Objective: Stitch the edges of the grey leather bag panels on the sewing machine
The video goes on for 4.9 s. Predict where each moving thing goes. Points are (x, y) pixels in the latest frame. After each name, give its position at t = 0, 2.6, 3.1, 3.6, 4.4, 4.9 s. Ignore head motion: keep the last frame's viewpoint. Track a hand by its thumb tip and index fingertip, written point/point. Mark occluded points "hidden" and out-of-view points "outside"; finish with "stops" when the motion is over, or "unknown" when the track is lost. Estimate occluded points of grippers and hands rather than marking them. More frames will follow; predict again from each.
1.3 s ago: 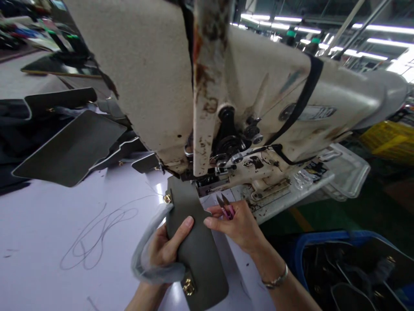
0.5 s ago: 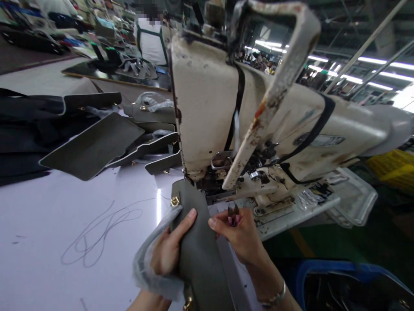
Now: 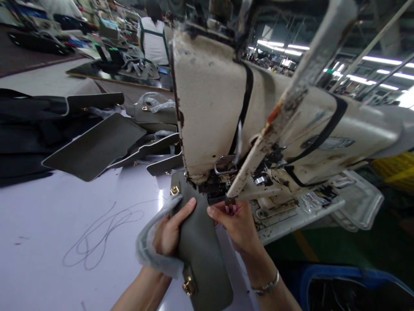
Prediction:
grey leather bag panel with wrapped handle: (199, 242) (176, 207) (177, 206) (178, 207) (186, 210) (186, 208)
pink thread snips: (230, 207) (220, 205) stops
right hand: (206, 211)/(208, 216) (203, 197)/(197, 206) (203, 197)/(197, 208) (201, 198)/(198, 219) (201, 205)/(202, 211) (201, 204)/(204, 212)

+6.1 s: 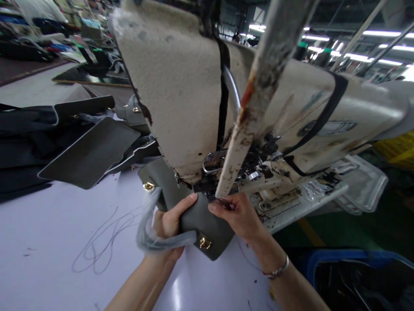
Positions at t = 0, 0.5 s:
pink thread snips: (226, 205) (232, 195)
right hand: (209, 206)/(213, 220) (211, 204)/(220, 208)

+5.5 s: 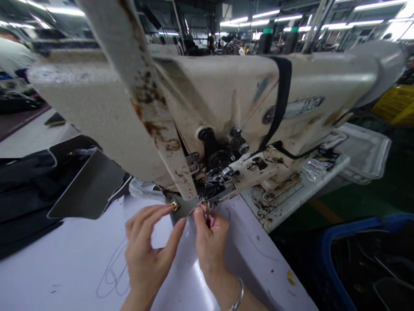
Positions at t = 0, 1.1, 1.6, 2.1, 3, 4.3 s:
grey leather bag panel with wrapped handle: (180, 206) (167, 195) (174, 205) (170, 207) (143, 193) (149, 256)
pink thread snips: (210, 218) (208, 214) (208, 213) (208, 215) (210, 213) (223, 208)
right hand: (199, 208)/(196, 225) (199, 205)/(195, 221) (195, 202)/(194, 222) (195, 202)/(192, 220) (197, 201)/(195, 220) (203, 210)/(206, 219)

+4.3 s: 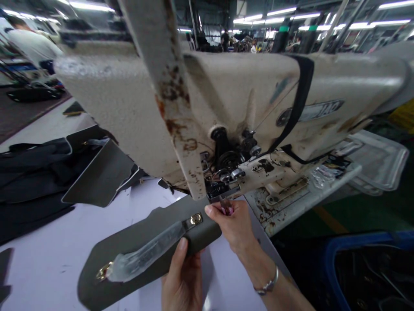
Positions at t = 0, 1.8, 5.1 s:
grey leather bag panel with wrapped handle: (152, 249) (171, 226) (199, 255)
left hand: (184, 237)/(178, 227) (195, 216)/(188, 198) (198, 201)/(195, 197)
right hand: (207, 208)/(208, 217) (209, 204)/(219, 220) (201, 199)/(203, 211)

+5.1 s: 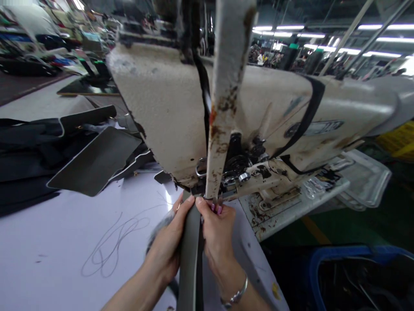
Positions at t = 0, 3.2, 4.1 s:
grey leather bag panel with wrapped handle: (190, 255) (173, 287) (169, 288)
pink thread snips: (217, 207) hidden (190, 223)
left hand: (195, 200)/(191, 196) (172, 225)/(172, 215) (172, 231)/(175, 218)
right hand: (198, 198)/(199, 210) (238, 221)/(240, 216) (190, 221)/(188, 230)

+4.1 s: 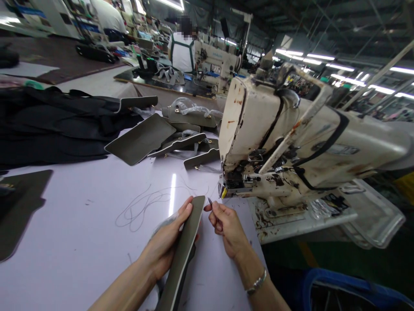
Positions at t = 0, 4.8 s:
left hand: (195, 206)/(194, 200) outside

